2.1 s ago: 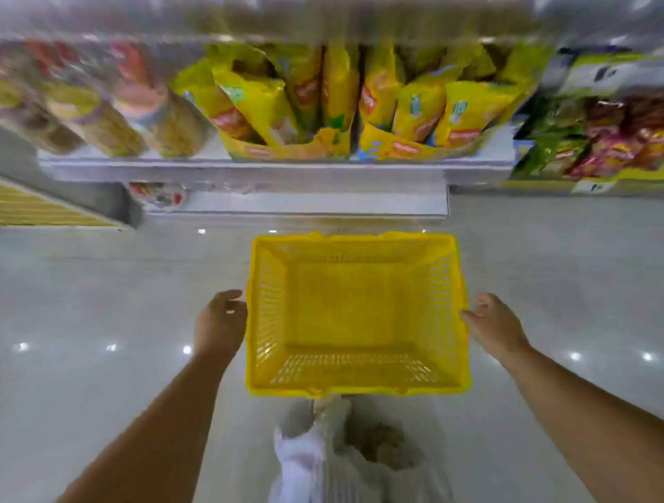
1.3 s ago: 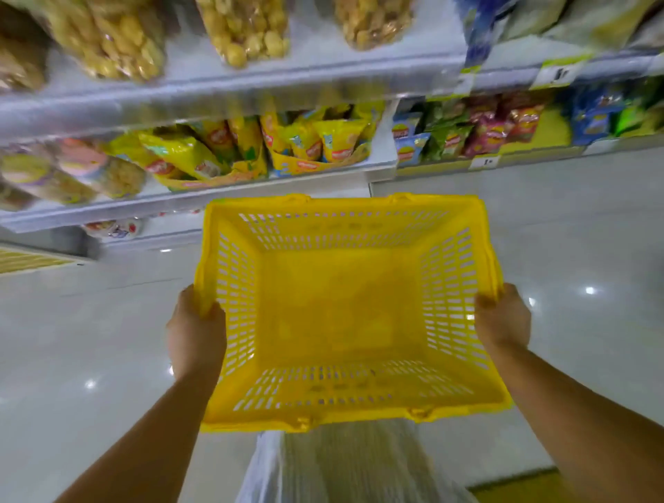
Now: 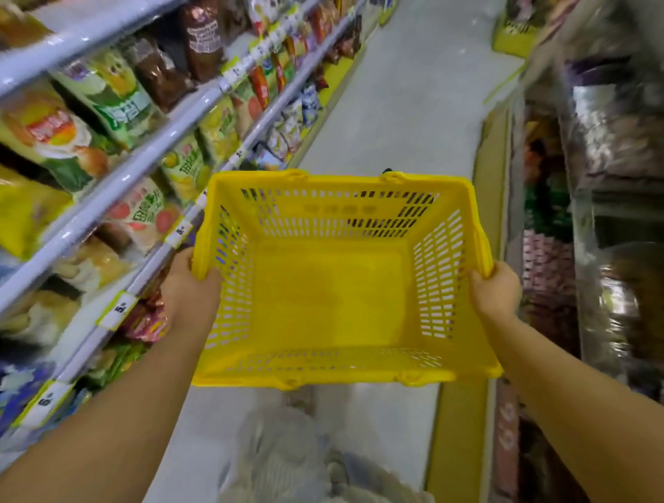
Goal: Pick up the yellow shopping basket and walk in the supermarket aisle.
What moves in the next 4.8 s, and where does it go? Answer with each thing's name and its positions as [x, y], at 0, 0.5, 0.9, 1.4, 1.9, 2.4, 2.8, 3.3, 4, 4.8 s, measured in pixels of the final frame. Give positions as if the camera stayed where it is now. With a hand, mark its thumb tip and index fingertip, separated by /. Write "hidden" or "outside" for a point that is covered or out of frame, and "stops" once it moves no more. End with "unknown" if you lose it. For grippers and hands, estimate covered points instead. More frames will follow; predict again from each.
yellow shopping basket: [341, 281] [409, 151] [459, 91] [470, 46] [498, 16] outside [479, 18] [445, 110] [446, 138] [463, 130]
left hand: [211, 267]/[199, 251] [313, 119]/[306, 110] [371, 69]/[359, 61] [396, 28]/[388, 22] [432, 3]/outside outside [430, 8]/[425, 3] [410, 101]/[407, 98] [415, 125]/[414, 123] [442, 131]/[443, 125]
right hand: [476, 271]/[479, 275] [515, 171]/[523, 178] [554, 107]/[560, 114] [547, 66]/[553, 73] [563, 38]/[566, 44] [564, 22]/[567, 28] [524, 51]/[528, 56] [481, 136]/[484, 141] [479, 163]/[491, 159] [481, 153]/[488, 157]

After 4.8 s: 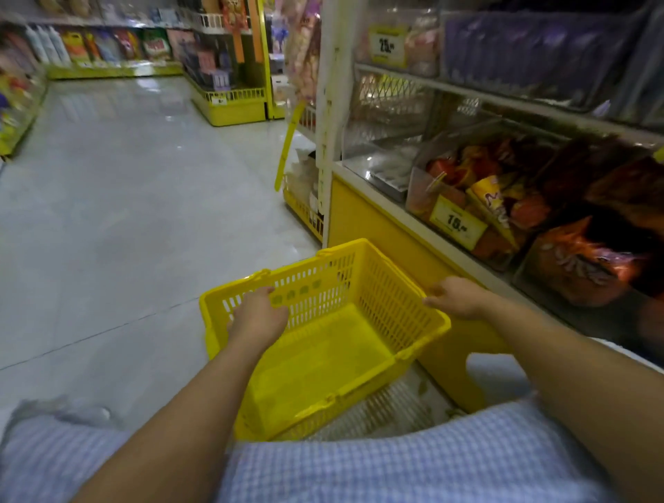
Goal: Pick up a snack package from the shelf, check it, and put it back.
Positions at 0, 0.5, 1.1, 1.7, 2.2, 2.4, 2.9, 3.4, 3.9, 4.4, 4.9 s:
purple and white seaweed roll packet: hidden hidden [642, 72] outside outside outside [378, 203] [367, 225] [368, 226] [379, 198] [394, 174]
left hand: [284, 307]/[271, 287] [525, 51]/[547, 41] [624, 29]/[663, 8] [623, 33]/outside outside outside/[531, 1] [376, 204]/[378, 187] [357, 193]/[366, 195] [346, 178]/[365, 187] [366, 190]/[373, 191] [360, 200]/[363, 174]
right hand: [420, 298]/[428, 290] outside [652, 26]/[638, 28] outside outside outside [402, 152]/[385, 167] [387, 190]/[377, 195] [394, 180]/[374, 187] [393, 189]/[372, 201] [413, 174]/[387, 176]

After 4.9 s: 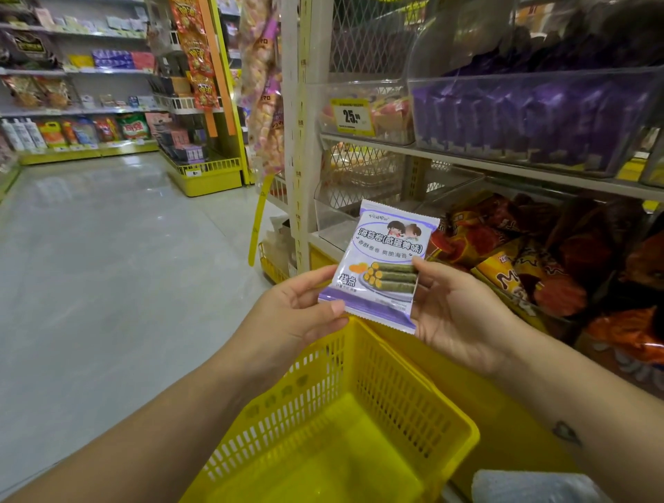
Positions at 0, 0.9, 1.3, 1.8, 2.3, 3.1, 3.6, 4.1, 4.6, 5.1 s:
purple and white seaweed roll packet: [382, 265] [333, 298] [357, 299] [335, 287] [336, 302] [344, 293] [339, 299] [335, 304] [340, 284] [377, 225]
left hand: [341, 309]/[341, 268] [343, 295]/[351, 269] [337, 293]/[324, 241] [316, 283]/[299, 245] [339, 292]/[326, 258] [345, 301]/[339, 257] [347, 331]/[328, 255] [311, 289]/[332, 283] [334, 260]/[343, 258] [361, 227]/[375, 199]
right hand: [406, 263]/[374, 267] [368, 286]/[361, 252] [369, 280]/[369, 226] [374, 330]/[354, 259] [356, 359]/[345, 277] [356, 315]/[341, 279] [344, 319]/[328, 269] [344, 328]/[323, 281] [343, 300]/[334, 261] [380, 255]/[388, 209]

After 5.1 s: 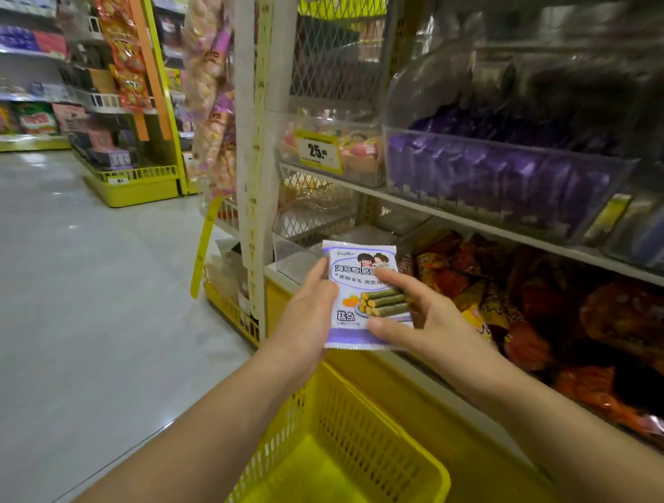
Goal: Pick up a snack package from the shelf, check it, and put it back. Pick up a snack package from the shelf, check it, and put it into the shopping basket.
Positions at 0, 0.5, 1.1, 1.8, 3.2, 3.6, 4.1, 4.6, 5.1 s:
purple and white seaweed roll packet: [362, 295] outside outside outside outside stops
purple and white seaweed roll packet: hidden outside outside outside outside outside hidden outside [444, 460]
left hand: [337, 284]/[350, 251] [636, 163]/outside outside [658, 176]/outside [603, 206]/outside [604, 209]/outside outside [453, 373]/[442, 324] [387, 459]/[392, 407]
right hand: [369, 331]/[368, 270] outside outside outside outside/[659, 182] outside unknown

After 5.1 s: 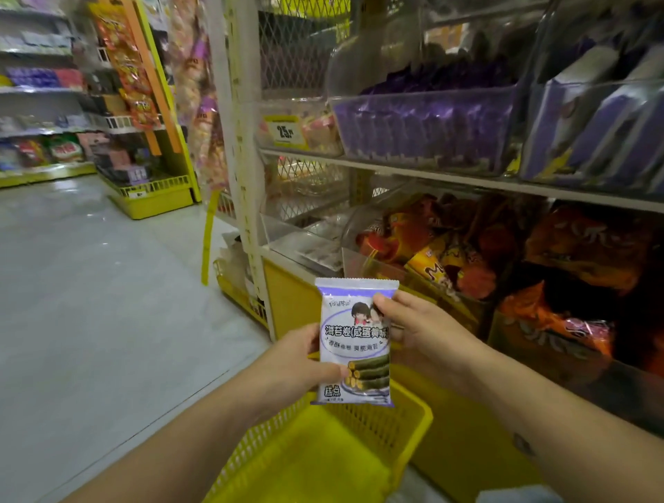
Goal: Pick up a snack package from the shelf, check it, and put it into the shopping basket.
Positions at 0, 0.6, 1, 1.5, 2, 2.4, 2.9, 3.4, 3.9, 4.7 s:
purple and white seaweed roll packet: [355, 341] [355, 353] [335, 342] [348, 320] [320, 309] [346, 313] [334, 302] [336, 301] [339, 309] [346, 320]
left hand: [345, 377]/[353, 337] [316, 293]/[342, 305] [287, 277]/[313, 285] [331, 329]/[341, 323] [343, 310]/[336, 277] [342, 328]/[326, 258] [324, 320]/[306, 265] [330, 324]/[304, 261] [363, 345]/[326, 254] [353, 334]/[333, 281]
right hand: [369, 300]/[353, 302] [368, 298]/[348, 311] [349, 333]/[329, 345] [368, 307]/[344, 319] [349, 305]/[333, 283] [366, 299]/[369, 263] [360, 319]/[350, 268] [362, 349]/[354, 271] [357, 367]/[351, 292] [357, 314]/[352, 295]

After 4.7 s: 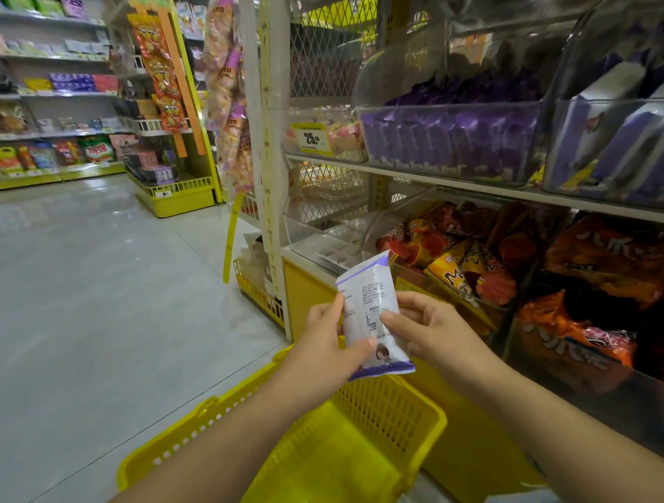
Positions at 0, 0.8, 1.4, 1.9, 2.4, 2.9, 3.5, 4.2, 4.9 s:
purple and white seaweed roll packet: [372, 316] [361, 328] [372, 319] [508, 248] hidden outside [639, 97] outside outside
purple and white seaweed roll packet: [631, 145] [631, 145] [631, 145] [631, 145] [631, 145] [631, 145] [631, 145] [636, 152] [638, 111]
left hand: [374, 333]/[356, 281] [333, 303]/[346, 299] [395, 306]/[385, 285] [463, 248]/[473, 211] [662, 38]/[651, 63] [558, 122]/[594, 98] [550, 124]/[586, 106] [629, 92]/[637, 82] [575, 91]/[607, 78]
right hand: [379, 313]/[374, 296] [360, 336]/[355, 291] [372, 327]/[364, 279] [500, 310]/[479, 221] outside outside [581, 101]/[574, 89] [643, 110]/[607, 119] outside/[634, 93]

